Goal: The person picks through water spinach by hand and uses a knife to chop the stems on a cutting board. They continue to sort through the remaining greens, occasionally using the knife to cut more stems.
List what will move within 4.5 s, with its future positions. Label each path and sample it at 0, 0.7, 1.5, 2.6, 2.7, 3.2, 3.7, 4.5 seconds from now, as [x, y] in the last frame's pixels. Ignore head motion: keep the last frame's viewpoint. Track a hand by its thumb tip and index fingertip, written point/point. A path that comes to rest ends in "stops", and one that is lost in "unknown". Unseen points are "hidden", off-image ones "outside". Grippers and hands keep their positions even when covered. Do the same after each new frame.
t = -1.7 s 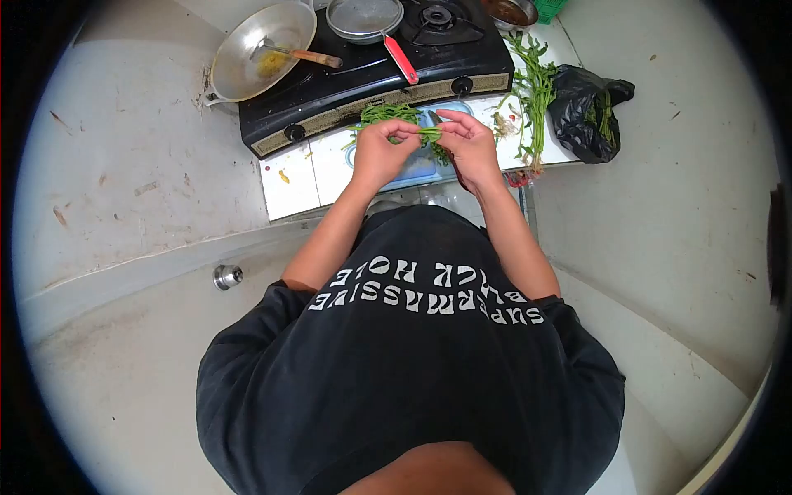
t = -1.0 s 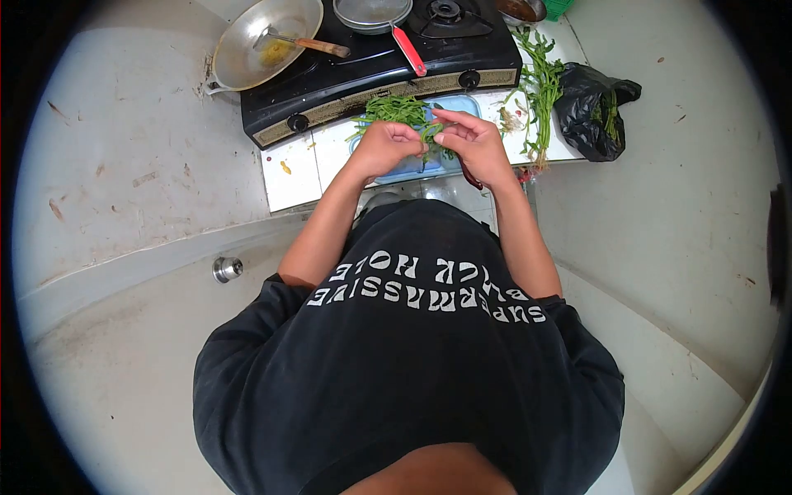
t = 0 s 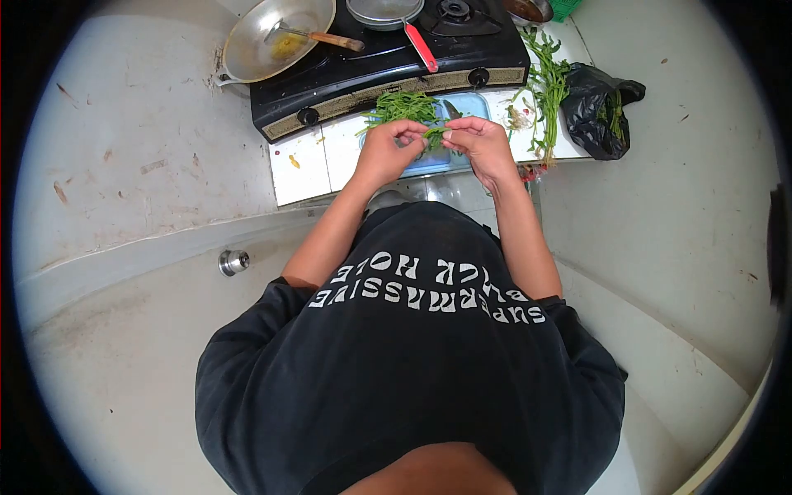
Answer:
small bunch of water spinach stems: [434, 132] [437, 134] [409, 127] [387, 109] [387, 108] [386, 109] [384, 116] [387, 110]
left hand: [423, 145]/[423, 134] [430, 145]/[429, 132] [400, 130]/[402, 124] [377, 109]/[382, 106] [379, 110]/[383, 108] [375, 113]/[380, 102] [383, 130]/[391, 107] [381, 118]/[381, 106]
right hand: [447, 134]/[444, 127] [448, 137]/[444, 127] [418, 132]/[416, 126] [393, 109]/[395, 103] [392, 107]/[394, 101] [398, 110]/[399, 105] [395, 115]/[399, 105] [390, 111]/[394, 103]

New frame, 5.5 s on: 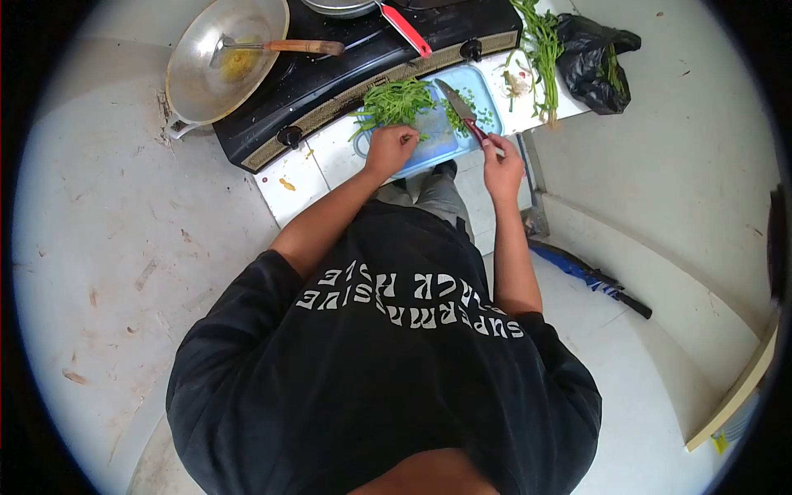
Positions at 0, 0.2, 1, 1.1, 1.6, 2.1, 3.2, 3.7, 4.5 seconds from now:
kitchen knife with dark red handle: [468, 116] [467, 119] [471, 134] [464, 139] [454, 143] [453, 150] [450, 148] [447, 150] [451, 142]
small bunch of water spinach stems: [420, 136] [422, 139] [428, 134] [434, 132] stops
left hand: [417, 138]/[417, 134] [418, 141]/[418, 138] [428, 140]/[422, 138] [433, 134]/[428, 133] [437, 134]/[434, 131] [435, 134]/[432, 132] [437, 136]/[433, 134] [436, 136]/[432, 135] [431, 134]/[432, 129]
right hand: [485, 140]/[488, 134] [482, 147]/[494, 132] [476, 162]/[480, 153] [475, 170]/[475, 166] [460, 171]/[467, 179] [456, 172]/[465, 179] [454, 172]/[463, 178] [450, 172]/[460, 179] [455, 168]/[462, 170]

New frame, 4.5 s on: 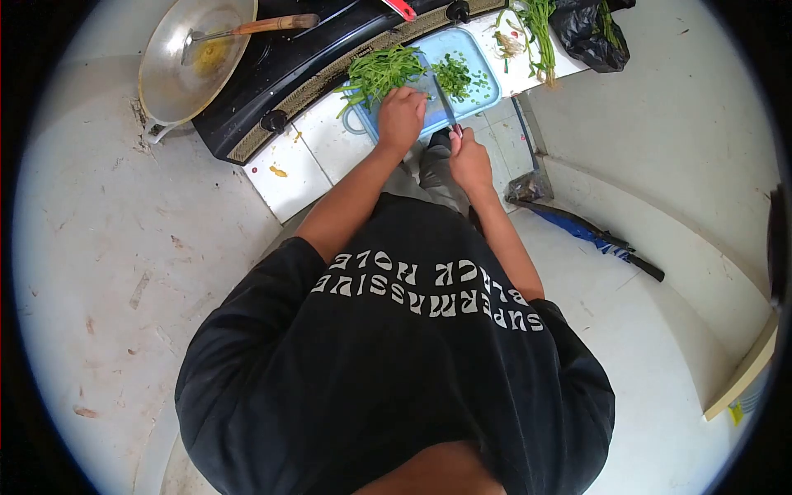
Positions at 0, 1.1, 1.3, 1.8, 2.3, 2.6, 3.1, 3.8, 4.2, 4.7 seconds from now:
kitchen knife with dark red handle: [447, 108] [445, 112] [433, 116] [435, 120] [431, 117] [431, 121] [427, 116] [434, 114] [423, 121] [427, 126]
small bunch of water spinach stems: [427, 97] [423, 97] [421, 96] [420, 97] [417, 98] [416, 99] [411, 101] [403, 104] [408, 105] [410, 105]
left hand: [424, 102]/[425, 96] [423, 104]/[421, 100] [420, 103]/[420, 98] [419, 102]/[415, 100] [417, 104]/[416, 101] [415, 102]/[415, 100] [411, 105]/[410, 104] stops
right hand: [453, 135]/[461, 137] [451, 138]/[456, 135] [440, 142]/[446, 139] [441, 148]/[449, 145] [438, 144]/[443, 140] [437, 148]/[444, 144] [436, 144]/[441, 138] [442, 142]/[447, 135] [432, 146]/[437, 137] [436, 151]/[441, 144]

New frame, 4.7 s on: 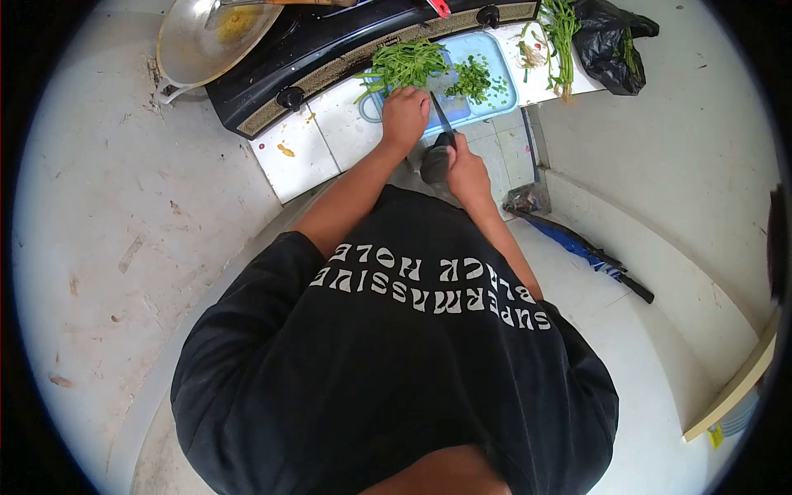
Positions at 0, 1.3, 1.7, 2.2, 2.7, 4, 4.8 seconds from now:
kitchen knife with dark red handle: [444, 123] [437, 123] [441, 120] [432, 123] [428, 122] [469, 108] [505, 87]
small bunch of water spinach stems: [429, 100] [421, 108] [418, 107] [416, 106] [408, 103] hidden hidden
left hand: [428, 102]/[426, 98] [421, 109]/[419, 105] [417, 110]/[415, 105] [415, 110]/[412, 106] [414, 109]/[402, 103] [410, 120]/[402, 110] [415, 73]/[410, 62]
right hand: [450, 149]/[455, 143] [443, 148]/[447, 142] [446, 145]/[451, 134] [439, 150]/[444, 141] [435, 149]/[440, 138] [472, 137]/[476, 126] [510, 104]/[511, 87]

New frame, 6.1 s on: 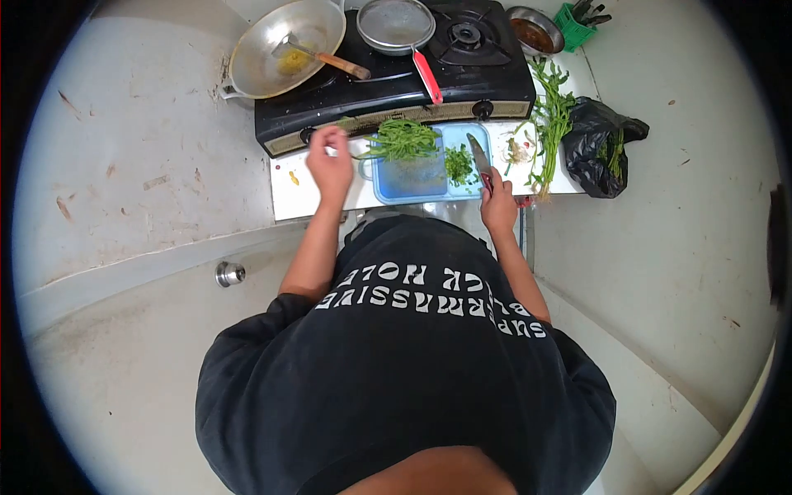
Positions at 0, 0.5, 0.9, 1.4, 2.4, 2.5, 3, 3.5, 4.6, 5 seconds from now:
kitchen knife with dark red handle: [481, 163] [480, 162] [480, 164] [479, 163] [481, 162] [481, 160] [481, 162] [481, 160] [480, 162] [468, 184]
leafy water spinach stalk: [345, 126] [361, 157] [364, 162] [367, 162] [392, 118] [394, 141] [388, 164] [379, 171] [385, 173] [387, 174]
left hand: [341, 133]/[338, 130] [383, 151]/[381, 149] [396, 149]/[392, 155] [398, 137]/[393, 146] [393, 126]/[390, 118] [401, 142]/[398, 136] [387, 174]/[384, 168] [421, 177]/[421, 171] [425, 170]/[430, 161] [429, 167]/[433, 158]
right hand: [486, 192]/[495, 169] [486, 190]/[491, 172] [486, 191]/[491, 174] [487, 190]/[492, 173] [486, 189]/[491, 172] [486, 188]/[491, 171] [488, 188]/[492, 171] [487, 187]/[490, 170] [487, 188]/[491, 171] [479, 208]/[481, 194]

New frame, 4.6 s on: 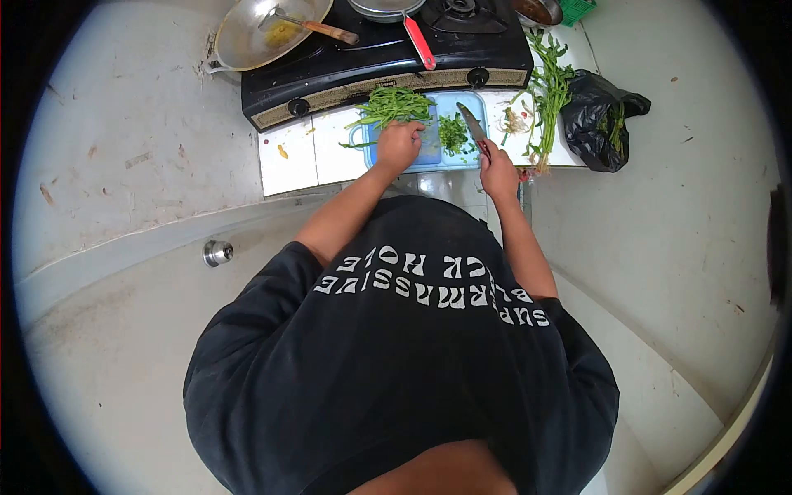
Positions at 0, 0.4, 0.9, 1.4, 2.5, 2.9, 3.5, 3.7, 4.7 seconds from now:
kitchen knife with dark red handle: [475, 130] [463, 152] [480, 147] [479, 149] [464, 161] [460, 176] [447, 166] [459, 172] [461, 175]
leafy water spinach stalk: [376, 142] [378, 143] [388, 140] [386, 135] [367, 138] [371, 145] [371, 147] [380, 143] [384, 124]
left hand: [418, 139]/[424, 129] [422, 135]/[426, 126] [389, 127]/[380, 123] [387, 114]/[384, 114] [403, 134]/[402, 131] [422, 141]/[417, 133] [419, 136]/[417, 135] [424, 134]/[425, 131] [384, 112]/[384, 98]
right hand: [483, 157]/[488, 140] [476, 177]/[477, 163] [486, 173]/[491, 158] [484, 177]/[489, 163] [465, 184]/[475, 173] [454, 199]/[464, 189] [445, 182]/[453, 172] [456, 191]/[464, 181] [456, 201]/[463, 192]

